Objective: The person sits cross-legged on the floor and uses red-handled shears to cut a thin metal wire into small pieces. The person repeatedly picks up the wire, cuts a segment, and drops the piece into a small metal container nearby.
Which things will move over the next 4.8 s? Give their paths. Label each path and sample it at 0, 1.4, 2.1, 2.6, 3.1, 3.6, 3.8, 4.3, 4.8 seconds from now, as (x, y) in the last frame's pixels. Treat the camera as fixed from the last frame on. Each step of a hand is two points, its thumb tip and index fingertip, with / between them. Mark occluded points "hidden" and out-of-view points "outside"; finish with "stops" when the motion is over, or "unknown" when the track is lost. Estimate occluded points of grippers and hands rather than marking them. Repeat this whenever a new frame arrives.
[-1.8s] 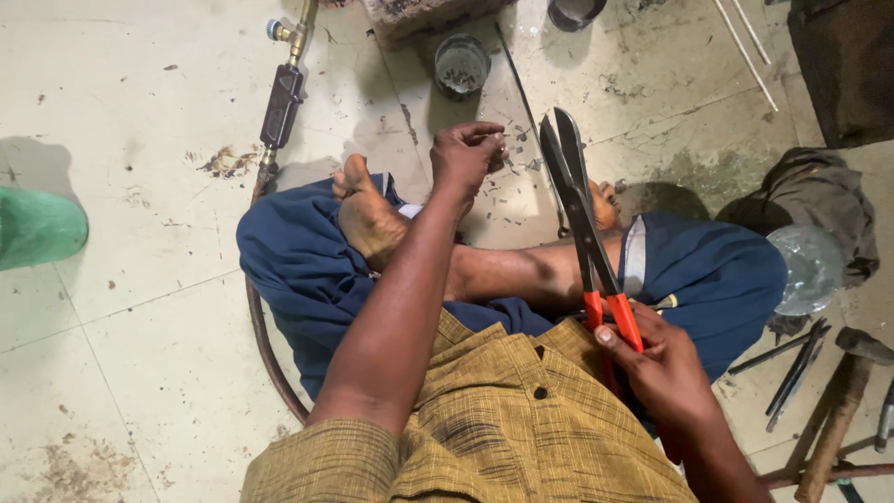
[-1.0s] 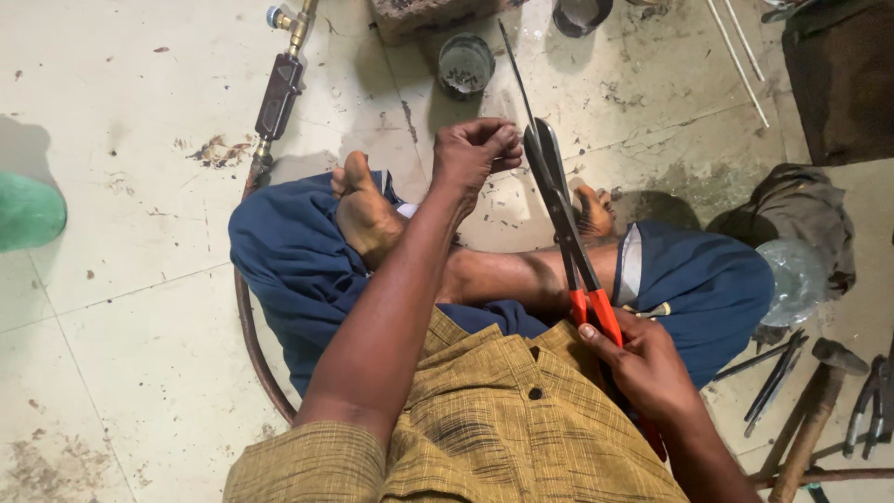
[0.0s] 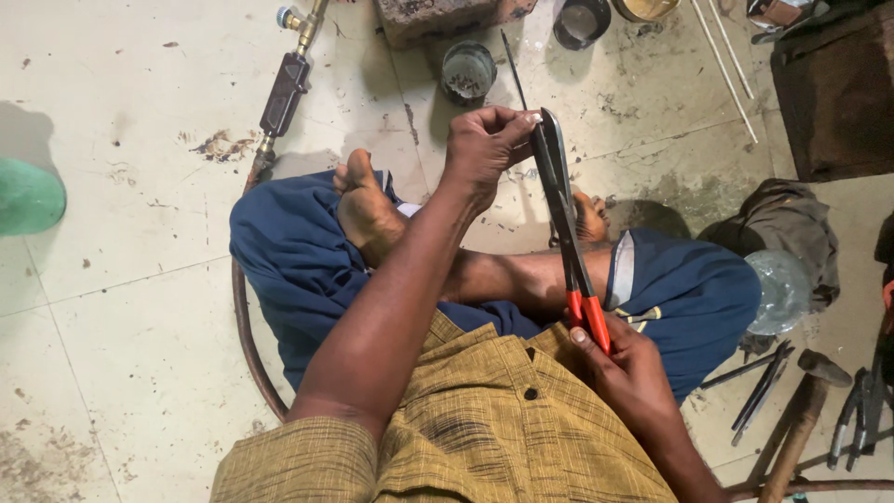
red-handled metal shears: (571, 245) (560, 248) (563, 274) (569, 270) (572, 268) (578, 266) (577, 265) (574, 264) (573, 253)
short piece of metal wire: (536, 117) (543, 124) (510, 145) hidden hidden hidden hidden hidden hidden
left hand: (529, 117)/(529, 121) (540, 124)/(537, 131) (509, 138)/(498, 145) (491, 150)/(510, 136) (503, 129)/(521, 123) (496, 122)/(503, 99) (491, 126)/(521, 107) (481, 61)/(501, 79) (485, 117)/(492, 75)
right hand: (574, 333)/(571, 319) (559, 321)/(567, 321) (564, 323)/(560, 339) (571, 322)/(558, 324) (574, 320)/(560, 322) (579, 317)/(566, 318) (578, 319)/(565, 317) (577, 319)/(564, 317) (595, 351)/(624, 279)

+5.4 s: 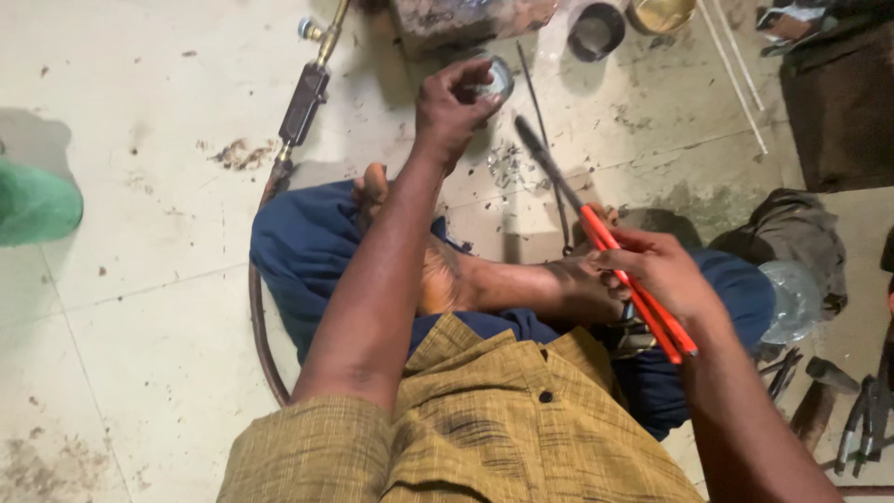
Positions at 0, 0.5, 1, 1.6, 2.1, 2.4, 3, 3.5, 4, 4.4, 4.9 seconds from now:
red-handled metal shears: (590, 221) (616, 236) (643, 250) (599, 255) (696, 271) (772, 275) (823, 311) (792, 252) stops
thin dark metal rod with looped end: (542, 133) (542, 133) (542, 133) (542, 133) (542, 133) (542, 133) (542, 133) (542, 133) (531, 121) (707, 52) (702, 108)
left hand: (491, 108)/(484, 71) (487, 98)/(478, 53) (536, 122)/(544, 106) (531, 160)/(537, 149) (516, 126)/(531, 129) (525, 133)/(536, 122) (359, 90)/(362, 65) (303, 118)/(292, 89) (326, 120)/(325, 99) stops
right hand: (600, 257)/(588, 233) (640, 344)/(668, 270) (675, 354)/(690, 281) (648, 349)/(651, 282) (702, 385)/(738, 313) (752, 388)/(804, 332) (762, 372)/(816, 351) (790, 260)/(794, 243) (556, 198)/(562, 186) (682, 160)/(684, 143) (632, 173)/(631, 162)

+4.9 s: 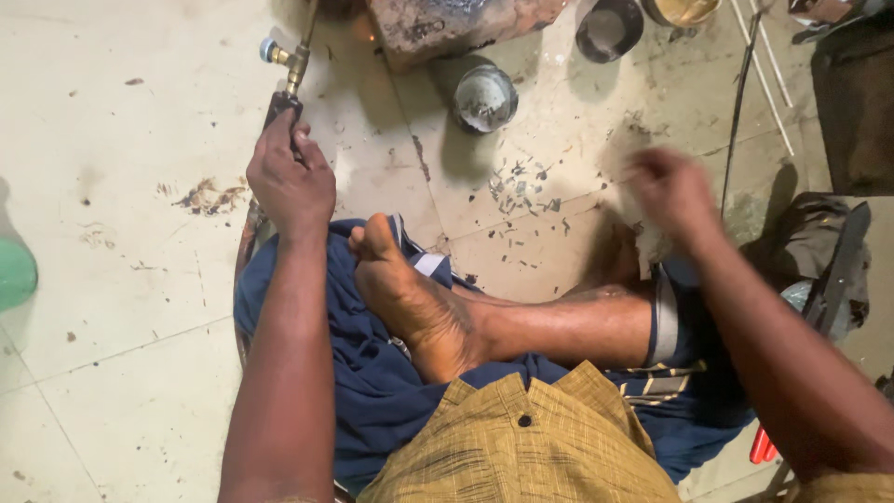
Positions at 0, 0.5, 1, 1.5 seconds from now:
left hand: (295, 136)/(291, 111) (305, 139)/(302, 117) (309, 143)/(307, 120) (315, 145)/(314, 122)
right hand: (637, 180)/(635, 166) (539, 185)/(527, 188) (529, 175)/(514, 177) (512, 188)/(500, 187)

